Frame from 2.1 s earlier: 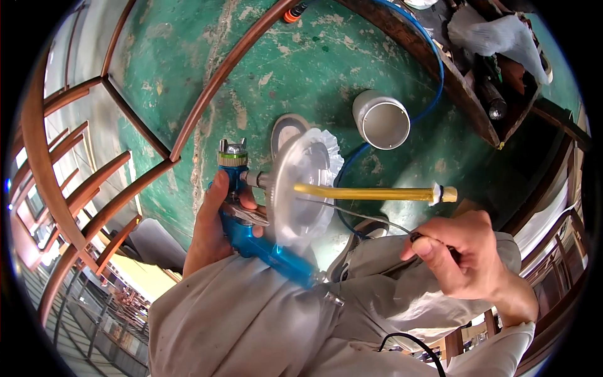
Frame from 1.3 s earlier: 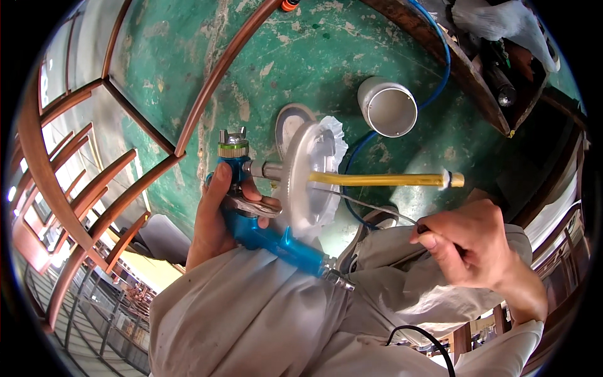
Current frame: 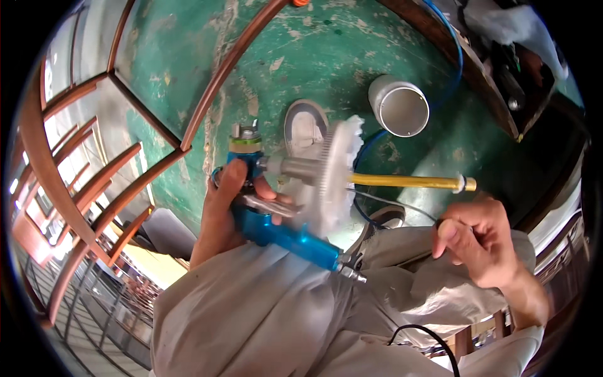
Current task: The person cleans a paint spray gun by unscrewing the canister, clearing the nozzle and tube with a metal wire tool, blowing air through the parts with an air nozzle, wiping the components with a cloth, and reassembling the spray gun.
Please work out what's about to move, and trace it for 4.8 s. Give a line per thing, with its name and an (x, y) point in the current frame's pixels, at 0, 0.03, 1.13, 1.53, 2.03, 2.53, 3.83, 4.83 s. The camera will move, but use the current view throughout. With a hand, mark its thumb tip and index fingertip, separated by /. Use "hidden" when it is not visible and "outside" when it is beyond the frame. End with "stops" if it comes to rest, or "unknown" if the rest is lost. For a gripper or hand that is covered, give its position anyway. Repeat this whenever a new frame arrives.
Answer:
blue spray gun: (271, 196) (273, 198) (297, 106) (275, 156) (243, 154) (247, 141) (225, 84) (263, 73)
metal wire cleaning tool: (400, 205) (404, 202) (405, 186) (405, 181) (416, 190) (420, 178) (482, 32) (405, 133)
left hand: (222, 163)/(255, 171) (227, 166)/(258, 172) (285, 133)/(287, 111) (251, 111)/(265, 118) (216, 122)/(228, 134) (215, 108)/(237, 115) (246, 104)/(207, 47) (253, 165)/(164, 62)
right hand: (438, 233)/(439, 248) (442, 224)/(440, 248) (443, 199)/(436, 201) (430, 223)/(441, 224) (460, 219)/(458, 246) (472, 215)/(466, 239) (506, 64)/(488, 51) (472, 219)/(497, 185)

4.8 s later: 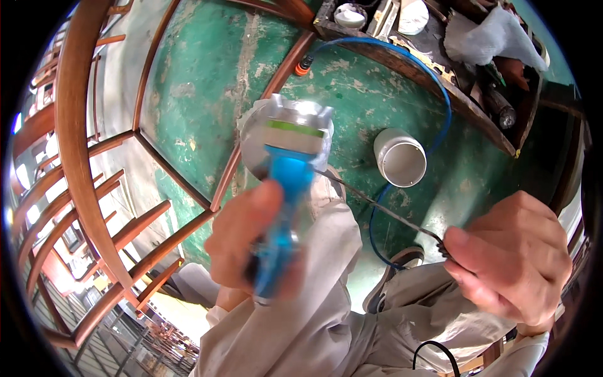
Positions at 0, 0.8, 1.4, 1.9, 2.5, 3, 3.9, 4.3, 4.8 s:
blue spray gun: (288, 179) (405, 182) (416, 178) (411, 178) (393, 169) (259, 157) (258, 155) (273, 152) (254, 142)
metal wire cleaning tool: (386, 211) (475, 236) (487, 237) hidden hidden hidden hidden hidden hidden
left hand: (287, 240)/(219, 173) (373, 226)/(401, 227) (391, 227)/(414, 219) (386, 230)/(421, 205) (372, 227)/(399, 184) (277, 167)/(250, 120) (263, 195)/(243, 146) (277, 172)/(265, 131) (263, 155)/(254, 121)
right hand: (444, 262)/(453, 238) (477, 270)/(495, 246) (488, 260)/(496, 230) (470, 254)/(470, 232) (455, 230)/(455, 210) (535, 129)/(522, 123) (472, 112)/(467, 91) (441, 169)/(438, 159) (447, 113)/(450, 112)

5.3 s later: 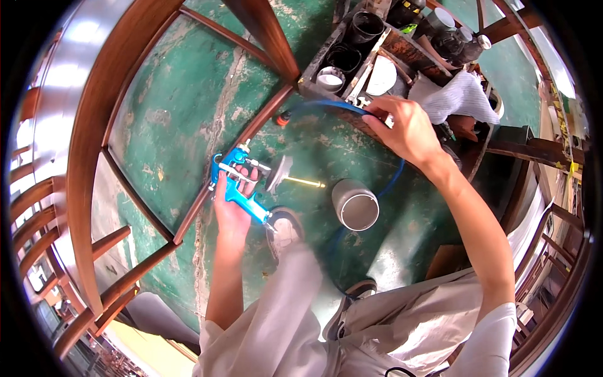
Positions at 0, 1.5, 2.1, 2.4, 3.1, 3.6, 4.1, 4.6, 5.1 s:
blue spray gun: (242, 179) (242, 200) stops
blue air hose with orange coupler: (367, 114) (370, 313) (353, 325) (347, 320) (342, 314) (342, 329) (349, 336) (346, 240) (341, 257)
green spray gun with metal cup: (448, 146) (448, 146) (475, 169) (454, 241) (417, 300) (417, 334) (515, 209) (489, 179) (402, 226)
left hand: (219, 173)/(233, 165) (296, 203)/(322, 202) (323, 229)/(324, 215) (327, 233)/(335, 206) (340, 284)/(356, 254) (343, 304)/(351, 283) (394, 273)/(393, 233) (431, 266)/(432, 219) (244, 231)/(252, 230)
right hand: (369, 119)/(373, 111) (454, 142)/(458, 125) (477, 165)/(480, 149) (445, 253)/(462, 227) (415, 300)/(436, 279) (409, 325)/(415, 306) (532, 241)/(533, 181) (490, 152)/(486, 114) (394, 246)/(378, 222)

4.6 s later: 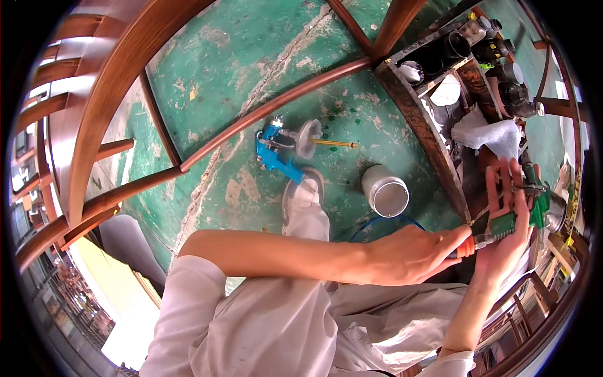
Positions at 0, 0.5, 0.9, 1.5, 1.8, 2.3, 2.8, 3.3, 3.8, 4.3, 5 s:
blue spray gun: (277, 151) (277, 151) (277, 151) (239, 132) (194, 87) (196, 92) (210, 97) (211, 97) (213, 98) (215, 99) (206, 102)
blue air hose with orange coupler: (386, 219) (391, 230) (388, 238) (435, 240) (341, 241) (330, 227) (314, 251) (306, 253) (302, 254) (303, 255) (311, 240)
green spray gun with metal cup: (532, 203) (459, 215) (438, 218) (355, 167) (302, 81) (292, 80) (286, 89) (287, 87) (290, 89) (290, 91) (275, 81)
left hand: (451, 266)/(468, 224) (266, 180)/(271, 182) (280, 168)/(288, 169) (242, 153)/(252, 146) (209, 95)/(212, 96) (206, 102)/(209, 101) (210, 117)/(223, 107) (213, 119)/(228, 107) (216, 118)/(232, 107) (219, 119)/(234, 108) (210, 121)/(224, 114)
right hand: (524, 192)/(528, 164) (442, 234)/(427, 211) (417, 241)/(412, 211) (329, 192)/(328, 164) (276, 84)/(276, 87) (269, 72)/(261, 88) (271, 78)/(256, 103) (271, 72)/(256, 97) (272, 72)/(257, 99) (272, 72)/(256, 97) (252, 76)/(245, 94)

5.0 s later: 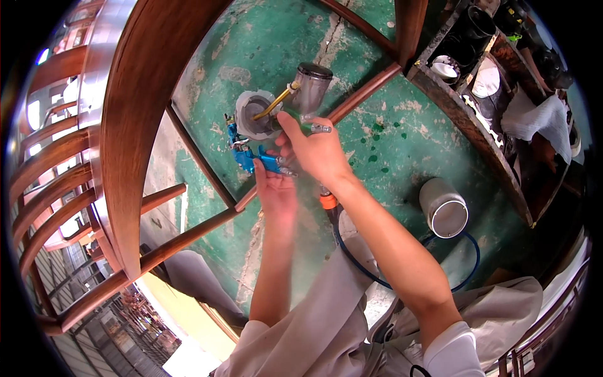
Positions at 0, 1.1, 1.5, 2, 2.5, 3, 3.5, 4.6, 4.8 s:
blue spray gun: (245, 146) (246, 148) (247, 148) (247, 147) (247, 147) (237, 147) (262, 169) (300, 189) (303, 178)
blue air hose with orange coupler: (369, 275) (361, 284) (363, 287) (364, 286) (365, 288) (378, 306) (414, 323) (492, 249) (511, 250)
green spray gun with metal cup: (308, 111) (306, 114) (308, 115) (307, 114) (309, 116) (323, 121) (402, 173) hidden hidden
left hand: (253, 164)/(266, 154) (256, 164)/(265, 154) (257, 164)/(266, 154) (256, 165)/(265, 154) (257, 165)/(266, 155) (252, 165)/(259, 154) (276, 203)/(270, 199) (281, 227)/(262, 217) (292, 217)/(277, 205)
right hand: (280, 116)/(280, 134) (278, 108)/(275, 136) (281, 107)/(278, 136) (281, 106)/(277, 136) (282, 108)/(281, 139) (301, 113)/(295, 130) (390, 169)/(377, 155) unknown

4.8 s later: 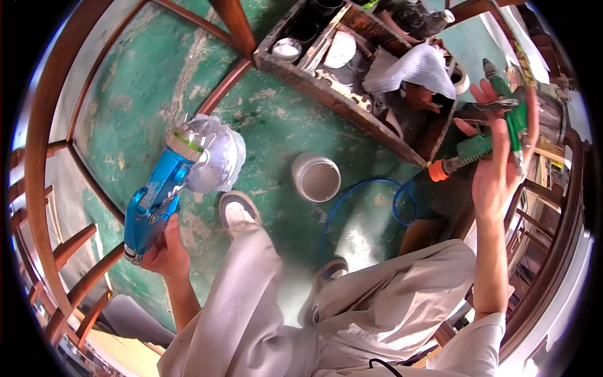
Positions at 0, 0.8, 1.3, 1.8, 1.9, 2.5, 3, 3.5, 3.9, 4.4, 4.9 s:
blue spray gun: (170, 179) (198, 161) (222, 155) (231, 146) (227, 142) (256, 144) (425, 166) (465, 181) (467, 196) (491, 177) (494, 179)
aluminium paint canister: (316, 177) (316, 177) (316, 177) (316, 177) (316, 177) (316, 177) (316, 177) (316, 177) (314, 177) (326, 144) (348, 148)
blue air hose with orange coupler: (382, 180) (369, 199) (369, 212) (374, 212) (376, 211) (366, 233) stops
green spray gun with metal cup: (514, 118) (365, 61) (362, 62) (372, 66) (363, 65) stops
left hand: (168, 217)/(154, 209) (189, 202)/(178, 190) (205, 191)/(197, 186) (215, 185)/(207, 187) (213, 183)/(206, 181) (235, 183)/(222, 175) (354, 174)/(370, 147) (300, 201)/(297, 156) (312, 196)/(307, 153) (330, 176)/(300, 109) (352, 181)/(322, 102)
right hand: (504, 117)/(524, 86) (371, 75)/(365, 65) (410, 92)/(410, 77) (409, 106)/(413, 101) (417, 111)/(420, 105) (401, 199)/(391, 181) (481, 181)/(423, 141) (492, 216)/(467, 195) (515, 197)/(479, 203) (528, 161)/(505, 171) (539, 171)/(511, 144)

